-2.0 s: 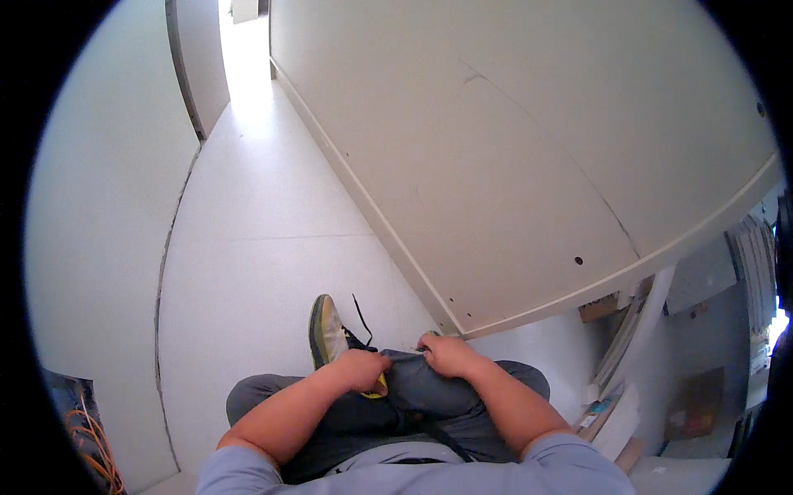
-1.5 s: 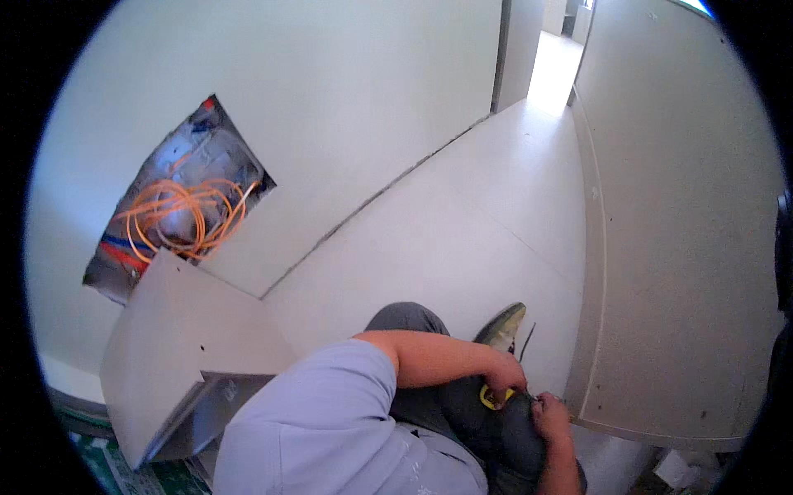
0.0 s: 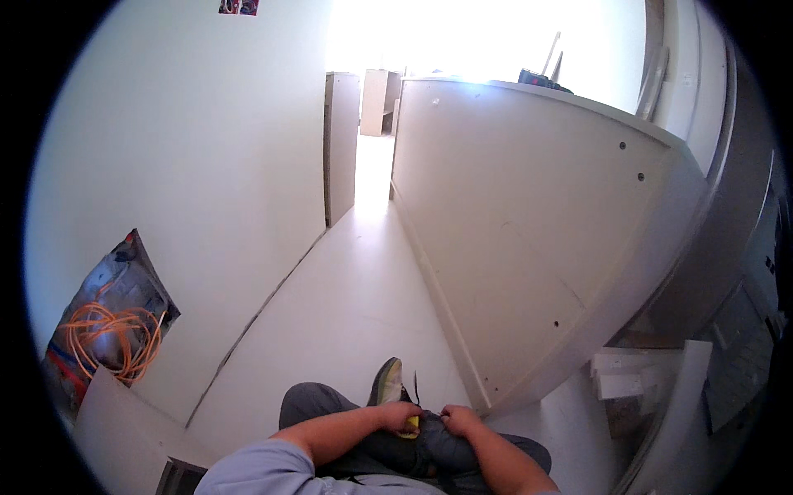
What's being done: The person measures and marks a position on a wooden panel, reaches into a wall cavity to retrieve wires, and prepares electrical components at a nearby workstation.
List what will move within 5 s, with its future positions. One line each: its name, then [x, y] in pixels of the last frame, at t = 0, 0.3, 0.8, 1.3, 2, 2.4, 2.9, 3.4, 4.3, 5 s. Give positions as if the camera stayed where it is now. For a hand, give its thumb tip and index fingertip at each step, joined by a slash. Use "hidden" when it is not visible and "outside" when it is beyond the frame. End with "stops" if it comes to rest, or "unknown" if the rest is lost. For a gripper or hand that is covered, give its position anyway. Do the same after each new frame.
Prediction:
yellow tape measure: [409, 426] [413, 429] [409, 429] [407, 427] [417, 431] [421, 436] [415, 438] stops
left hand: [415, 433]/[420, 418] [417, 437]/[423, 421] [416, 434]/[422, 418] [414, 434]/[421, 416] [425, 436]/[429, 420] [426, 444]/[438, 427] [419, 444]/[435, 423] stops
right hand: [441, 419]/[441, 413] [444, 420]/[445, 415] [441, 418]/[443, 413] [438, 419]/[445, 417] [455, 422]/[464, 420] [447, 408]/[446, 407] [437, 419]/[436, 418] [453, 417]/[456, 417] [448, 419]/[449, 417] [442, 418]/[442, 417]

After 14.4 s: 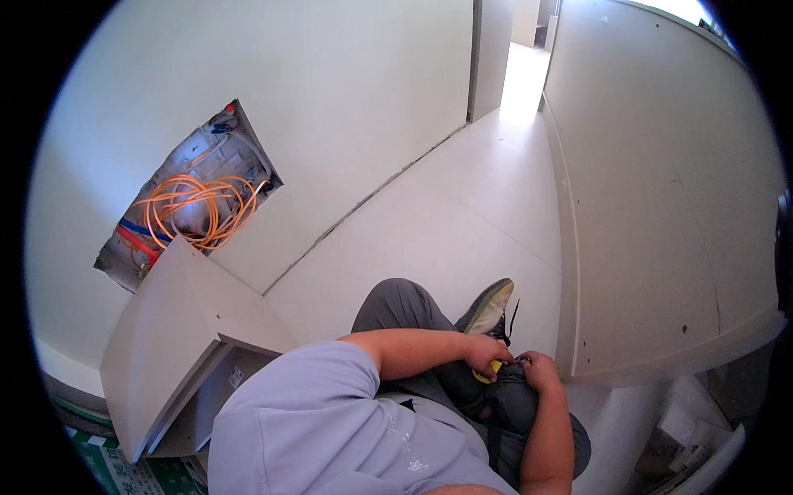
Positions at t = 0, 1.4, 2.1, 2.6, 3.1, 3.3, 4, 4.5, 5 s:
yellow tape measure: [488, 370] [497, 372] [497, 373] [497, 373] [505, 370] [524, 351] [509, 348] stops
left hand: [490, 380]/[511, 363] [496, 384]/[515, 366] [499, 385]/[517, 367] [499, 384]/[515, 367] [509, 379]/[523, 359] [531, 352]/[527, 338] [472, 263]/[476, 260] [235, 235]/[247, 240] [232, 225]/[247, 227]
right hand: [523, 362]/[522, 357] [529, 362]/[528, 358] [531, 363]/[529, 359] [531, 363]/[529, 359] [538, 352]/[538, 346] [541, 339]/[535, 336] [513, 358]/[514, 349] stops

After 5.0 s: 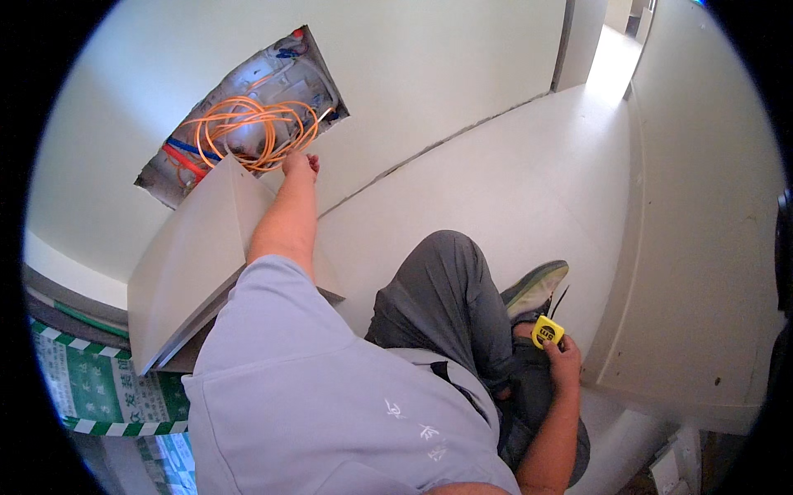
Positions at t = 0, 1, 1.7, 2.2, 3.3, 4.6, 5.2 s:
left hand: [290, 150]/[305, 153] [291, 132]/[296, 126] [292, 126]/[299, 137] [292, 131]/[305, 140] [298, 123]/[294, 127] [316, 117]/[299, 119] [325, 127]/[319, 131]

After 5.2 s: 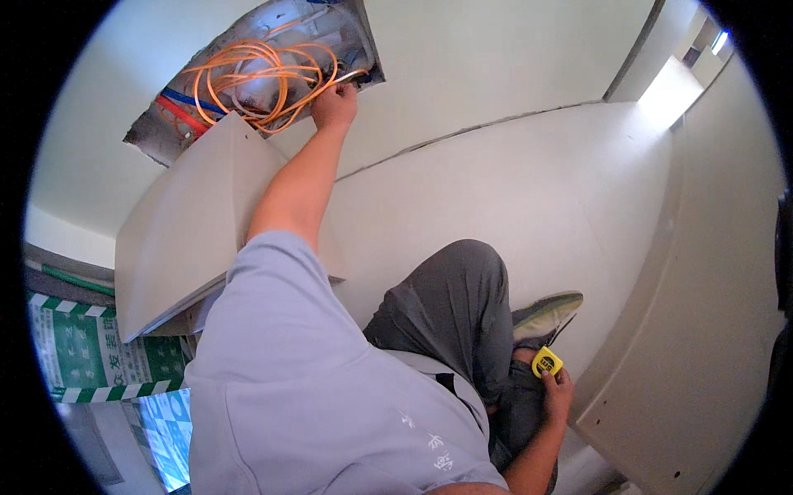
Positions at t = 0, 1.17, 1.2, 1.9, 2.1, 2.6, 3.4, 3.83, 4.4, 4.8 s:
yellow tape measure: [546, 364] [546, 362] [546, 361] [546, 360] [545, 360] [543, 359] [562, 366] [578, 252] [522, 145] [509, 147]
left hand: [351, 88]/[343, 91] [308, 93]/[307, 94] [301, 93]/[300, 95] [324, 87]/[313, 90] [324, 89]/[316, 91] [436, 144]/[424, 145] [325, 207]/[333, 187] [324, 264]/[345, 235] [341, 192]/[358, 155] [359, 204]/[374, 174]
right hand: [545, 374]/[550, 368] [543, 370]/[550, 363] [543, 370]/[550, 363] [544, 370]/[551, 364] [544, 370]/[550, 364] [540, 370]/[551, 364] [568, 368]/[566, 361] [588, 244]/[583, 244] [518, 139]/[522, 140] [503, 143]/[510, 139]

